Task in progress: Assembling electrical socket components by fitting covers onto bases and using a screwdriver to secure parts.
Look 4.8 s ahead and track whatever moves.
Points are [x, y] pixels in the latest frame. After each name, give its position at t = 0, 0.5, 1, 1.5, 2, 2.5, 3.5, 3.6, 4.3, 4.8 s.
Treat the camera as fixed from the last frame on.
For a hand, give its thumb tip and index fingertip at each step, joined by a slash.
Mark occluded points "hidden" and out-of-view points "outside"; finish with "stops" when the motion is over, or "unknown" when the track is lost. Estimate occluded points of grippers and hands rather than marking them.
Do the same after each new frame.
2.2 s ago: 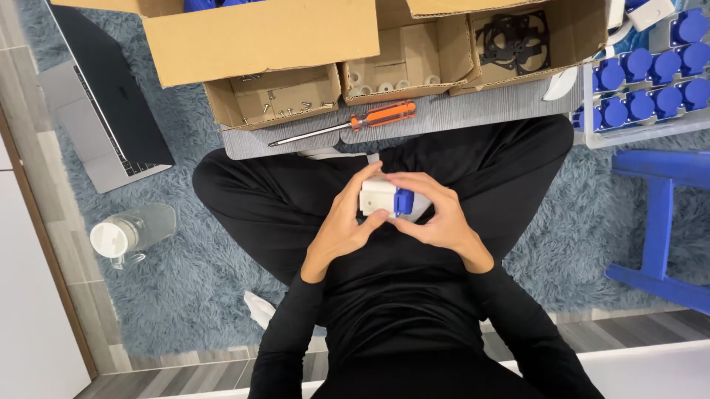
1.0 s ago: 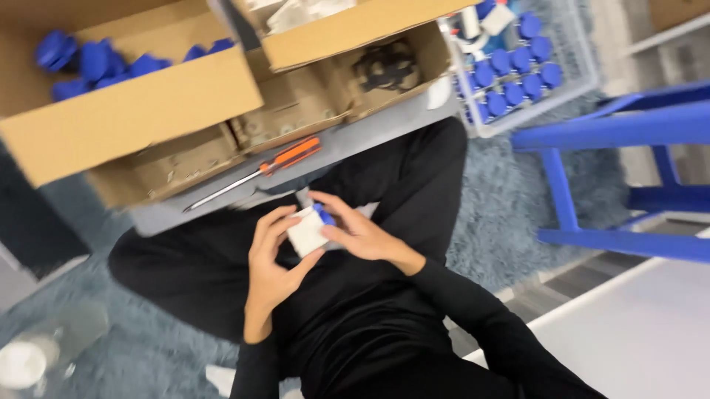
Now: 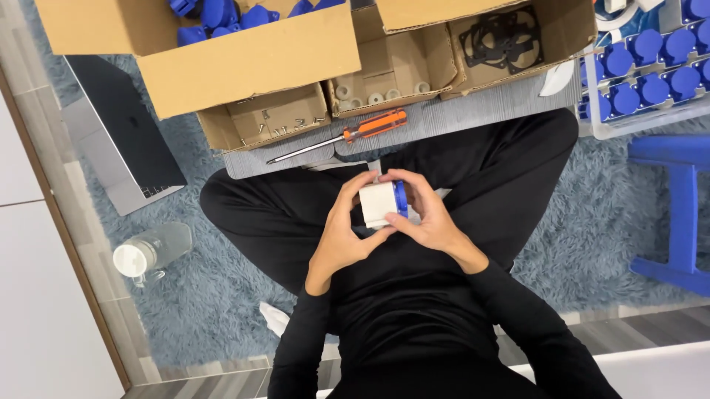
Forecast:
assembled white socket with blue cap: [384, 203] [382, 208] [390, 200] [386, 205] [403, 196] [580, 135] [634, 89] stops
left hand: [396, 229]/[373, 173] [380, 219]/[374, 180] [394, 225]/[387, 197] [392, 226]/[374, 178] [396, 219]/[376, 175] [409, 224]/[408, 199] [309, 174]/[304, 147] [291, 116]/[270, 91] [236, 10]/outside outside
right hand: [386, 218]/[390, 170] [384, 226]/[387, 185] [393, 202]/[391, 170] [384, 223]/[387, 189] [409, 206]/[410, 171] [603, 148]/[593, 129] [507, 143]/[519, 130] [503, 141]/[517, 129] stops

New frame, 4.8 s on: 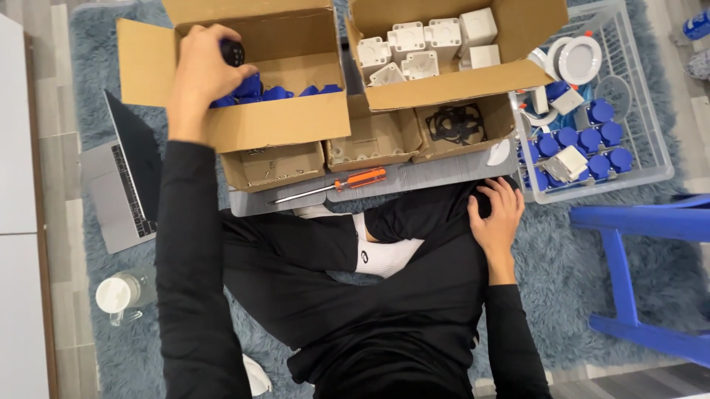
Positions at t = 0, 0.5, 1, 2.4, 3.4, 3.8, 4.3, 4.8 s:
blue socket cover with black insert: [231, 52] [251, 158] [339, 220] [378, 189] [376, 182] stops
black rubber gasket: hidden hidden hidden [468, 150] [380, 186] [375, 181] stops
left hand: [249, 70]/[235, 39] [270, 147]/[267, 136] [351, 228]/[351, 206] [390, 207]/[378, 173] [366, 196]/[374, 194] [365, 191]/[372, 187] stops
right hand: [472, 198]/[479, 190] [517, 163]/[516, 167] [441, 129]/[440, 120] [486, 152]/[486, 142] [395, 195]/[393, 182] [392, 189]/[388, 183] stops

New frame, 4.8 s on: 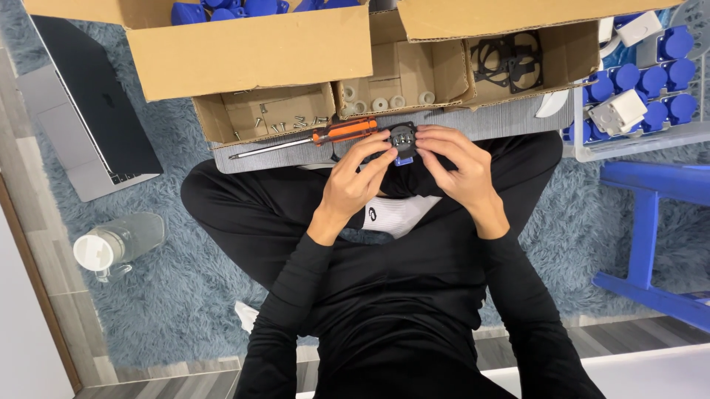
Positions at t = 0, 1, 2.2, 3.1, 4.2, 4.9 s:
blue socket cover with black insert: [402, 143] [404, 144] [409, 164] [413, 177] [419, 192] [410, 186]
black rubber gasket: [402, 140] [404, 142] [410, 166] [414, 180] [420, 195] [411, 190]
left hand: [389, 153]/[400, 147] [386, 158]/[394, 159] [411, 177]/[401, 137] [420, 186]/[397, 157] [423, 199]/[405, 167] [390, 184]/[393, 171]
right hand: [418, 144]/[416, 139] [424, 148]/[415, 150] [421, 181]/[421, 174] [425, 196]/[423, 192] [435, 169]/[436, 163] [428, 169]/[429, 161]

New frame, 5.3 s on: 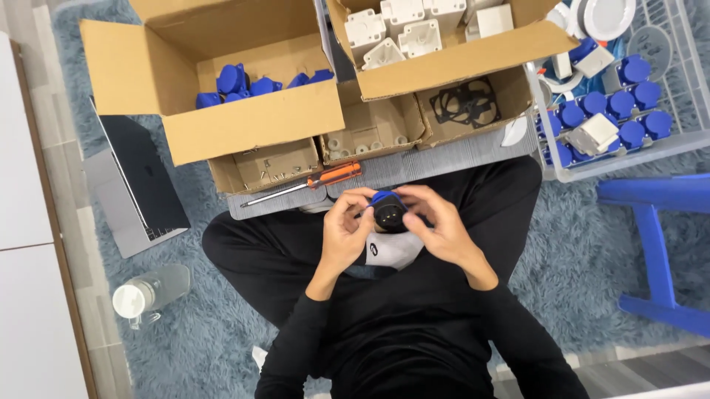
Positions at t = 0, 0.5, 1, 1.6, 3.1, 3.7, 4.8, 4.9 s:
blue socket cover with black insert: [387, 211] [424, 212] [419, 205] [417, 208] [413, 208] [427, 195] [406, 173] [405, 173]
black rubber gasket: [388, 214] [426, 212] [420, 205] [419, 208] [414, 209] [425, 198] [400, 172] [399, 173]
white socket base: [419, 40] [419, 40] [414, 34] [409, 30] [375, 181] [384, 171] [398, 175] [398, 175]
left hand: [372, 208]/[369, 209] [419, 157]/[416, 148] [389, 34]/[433, 16] [413, 17]/[421, 16] [365, 205]/[373, 160] [397, 188]/[364, 155] [411, 194]/[385, 154] [412, 193]/[386, 153]
right hand: [401, 212]/[396, 187] [443, 201]/[423, 194] [437, 200]/[418, 191] [439, 197]/[416, 192] [430, 200]/[414, 192] [436, 205]/[432, 171] [403, 189]/[412, 146] [402, 189]/[410, 146]

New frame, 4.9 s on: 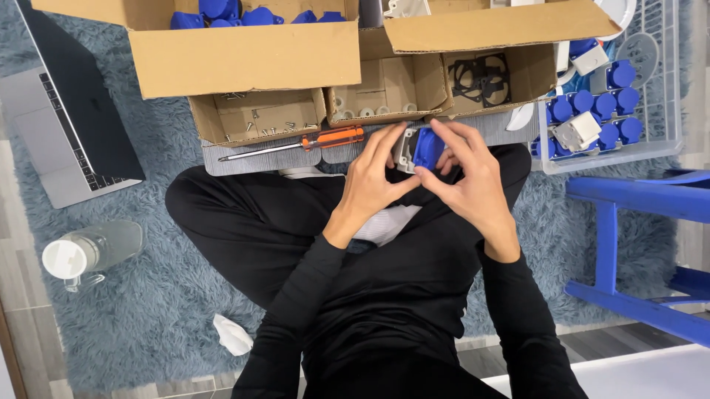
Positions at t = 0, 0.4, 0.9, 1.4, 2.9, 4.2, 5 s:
blue socket cover with black insert: [425, 149] [420, 151] [408, 151] [409, 146] [410, 142] [402, 147] [398, 151]
white socket base: [406, 150] [402, 151] [395, 151] [395, 147] [406, 144] [400, 151] [392, 155]
small white cable gland nut: [410, 107] [410, 107] [410, 107] [410, 107] [410, 107] [433, 86] [333, 177]
left hand: [424, 170]/[404, 123] [420, 168]/[406, 124] [410, 169]/[395, 125] [414, 167]/[394, 122] [420, 161]/[421, 135] [460, 119]/[415, 92] [335, 182]/[340, 161]
right hand: [418, 165]/[436, 119] [415, 167]/[425, 126] [400, 169]/[405, 127] [401, 168]/[403, 124] [405, 163]/[424, 123] [402, 173]/[425, 127] [379, 178]/[409, 124]

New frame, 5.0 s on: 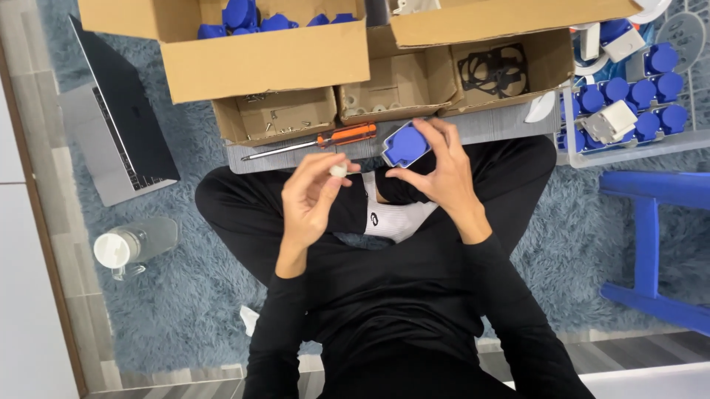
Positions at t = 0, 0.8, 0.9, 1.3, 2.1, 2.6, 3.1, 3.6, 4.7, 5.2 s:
blue socket cover with black insert: [406, 145] [417, 193] [420, 195] [416, 203] [414, 194] [410, 190] [411, 183] [408, 175] [419, 150] [418, 149]
white socket base: [399, 150] [407, 191] [410, 193] [407, 201] [404, 192] [400, 188] [400, 180] [399, 170] [410, 149] [410, 149]
small white cable gland nut: [338, 170] [382, 199] [384, 201] [384, 206] [380, 195] [376, 192] [377, 183] [378, 173] [392, 151] [390, 151]
orange-handled screwdriver: [322, 141] [322, 141] [322, 141] [322, 141] [322, 141] [322, 141] [322, 141] [322, 141] [327, 142] [327, 169]
left hand: [340, 174]/[345, 155] [386, 206]/[386, 191] [387, 209]/[388, 194] [385, 211]/[383, 196] [390, 205]/[383, 186] [376, 197]/[380, 190] [373, 185]/[379, 182] [381, 181]/[378, 163] [349, 154]/[348, 136] [347, 173]/[357, 161]
right hand: [387, 172]/[416, 119] [395, 208]/[427, 171] [397, 213]/[430, 174] [400, 221]/[427, 183] [398, 213]/[421, 170] [394, 210]/[417, 167] [394, 202]/[417, 160] [395, 192]/[417, 151] [405, 169]/[430, 129] [402, 169]/[430, 129]

